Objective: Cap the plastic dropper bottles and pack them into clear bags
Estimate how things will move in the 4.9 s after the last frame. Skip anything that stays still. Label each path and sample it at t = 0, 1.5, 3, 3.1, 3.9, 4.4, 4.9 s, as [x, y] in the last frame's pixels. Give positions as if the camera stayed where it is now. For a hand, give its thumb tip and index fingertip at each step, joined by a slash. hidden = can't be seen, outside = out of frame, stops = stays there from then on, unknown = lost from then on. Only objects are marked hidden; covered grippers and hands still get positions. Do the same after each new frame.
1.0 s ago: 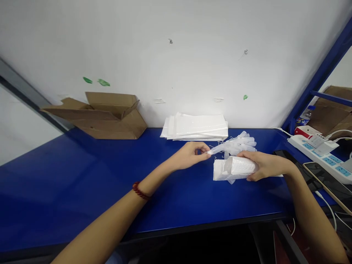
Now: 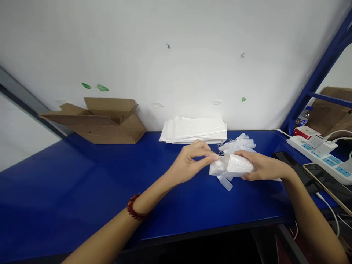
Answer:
translucent dropper bottle: hidden [225, 151] [225, 152] [225, 153] [223, 157] [224, 155] [222, 158]
left hand: [217, 156]/[219, 159] [211, 145]/[212, 150] [215, 154]/[216, 158] [215, 155]/[216, 158] [214, 157]/[214, 162] [214, 155]/[213, 160] [216, 158]/[214, 167]
right hand: [244, 177]/[231, 157] [222, 153]/[216, 149] [223, 153]/[217, 143] [224, 154]/[216, 144] [221, 158]/[214, 148] [220, 158]/[215, 145] [220, 161]/[213, 149]

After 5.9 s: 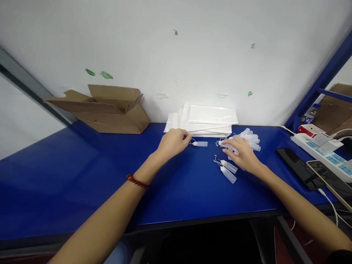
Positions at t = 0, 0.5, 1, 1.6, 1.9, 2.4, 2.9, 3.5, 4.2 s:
translucent dropper bottle: [229, 147] [237, 139] [235, 142] [236, 142] [235, 143] [232, 144] [230, 147] [229, 148] [232, 145]
left hand: [192, 136]/[186, 145] [218, 145]/[219, 151] [221, 147]/[220, 151] [220, 148]/[219, 152] [221, 147]/[219, 152] [221, 147]/[219, 152] [221, 150]/[218, 155] [221, 151]/[217, 158] [221, 150]/[220, 155]
right hand: [223, 149]/[220, 145] [235, 139]/[236, 137] [232, 143]/[233, 141] [232, 144]/[233, 142] [232, 144]/[233, 143] [230, 146]/[229, 144] [227, 148]/[224, 145] [225, 150]/[222, 147] [228, 145]/[225, 144]

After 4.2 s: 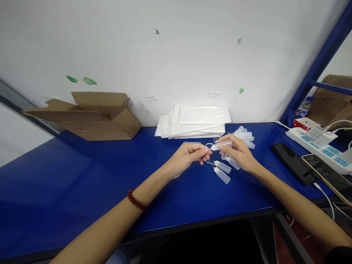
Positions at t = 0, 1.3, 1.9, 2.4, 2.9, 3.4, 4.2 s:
translucent dropper bottle: [222, 145] [199, 157] stops
translucent dropper bottle: [223, 166] [221, 166] [219, 154] stops
left hand: [211, 151]/[212, 156] [187, 145]/[182, 153] [205, 144]/[206, 153] [205, 144]/[204, 151] [205, 147]/[207, 152] [205, 147]/[205, 153] [205, 147]/[204, 154]
right hand: [218, 146]/[216, 145] [224, 171]/[230, 171] [221, 160]/[225, 159] [220, 162]/[222, 162] stops

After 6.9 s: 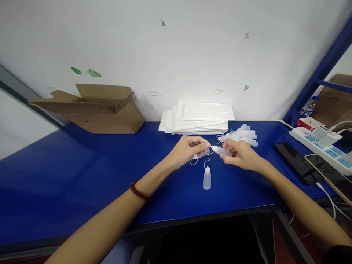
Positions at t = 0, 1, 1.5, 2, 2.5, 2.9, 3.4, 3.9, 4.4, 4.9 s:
translucent dropper bottle: [222, 151] [221, 150] [220, 149] [220, 150] [204, 145] stops
translucent dropper bottle: [207, 179] [207, 179] [207, 179] [207, 179] [207, 179] [216, 178] [222, 155] stops
left hand: [212, 145]/[208, 150] [211, 144]/[209, 148] [209, 145]/[205, 148] [208, 143]/[206, 149] [198, 141]/[194, 146] [189, 141]/[189, 146] [205, 142]/[208, 143] [212, 148]/[211, 154] stops
right hand: [222, 157]/[227, 155] [218, 155]/[224, 153] [217, 153]/[223, 152] [217, 156]/[222, 153] [204, 179]/[198, 171] [206, 176]/[210, 177] [221, 160]/[218, 159] [221, 163]/[219, 164] [220, 163]/[218, 163] [221, 161]/[219, 159]

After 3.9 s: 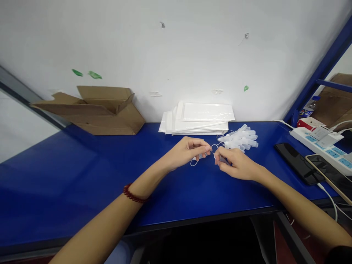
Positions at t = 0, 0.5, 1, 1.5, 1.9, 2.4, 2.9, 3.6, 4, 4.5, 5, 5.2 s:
translucent dropper bottle: [221, 158] [222, 158] [222, 156] [223, 155] [223, 156] [222, 155] [219, 143] [220, 146] [220, 146] [220, 144] [220, 144] [206, 138]
left hand: [212, 148]/[211, 155] [212, 150]/[212, 156] [211, 150]/[211, 156] [212, 150]/[212, 156] [213, 151]/[212, 158] [214, 150]/[212, 157] [205, 137]/[205, 144] [210, 143]/[208, 151] [211, 144]/[208, 152] [207, 137]/[206, 146] [210, 141]/[205, 150] [198, 135]/[195, 142]
right hand: [221, 164]/[219, 164] [221, 164]/[218, 164] [221, 161]/[219, 160] [221, 161]/[219, 160] [222, 161]/[220, 160] [221, 160]/[220, 157] [222, 148]/[218, 142] [221, 150]/[219, 145] [221, 149]/[220, 146] [222, 147]/[220, 142] [221, 149]/[219, 143] [225, 146]/[227, 140]

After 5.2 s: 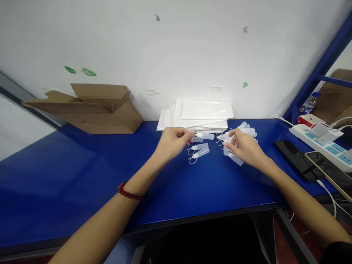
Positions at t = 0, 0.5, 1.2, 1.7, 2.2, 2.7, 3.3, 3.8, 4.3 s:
translucent dropper bottle: [205, 136] [199, 142] [200, 142] [200, 142] hidden hidden hidden hidden hidden
translucent dropper bottle: hidden hidden [232, 143] [232, 140] [226, 137] [224, 137] stops
left hand: [197, 133]/[194, 140] [190, 141]/[186, 150] [190, 138]/[187, 149] [198, 139]/[195, 148] [209, 144]/[209, 139] [211, 147]/[209, 151] [210, 143]/[208, 146] stops
right hand: [225, 144]/[227, 138] [225, 145]/[232, 148] [234, 146]/[232, 141] [234, 142]/[231, 138] [229, 137]/[229, 131] [227, 136]/[229, 133] [227, 136]/[226, 136] stops

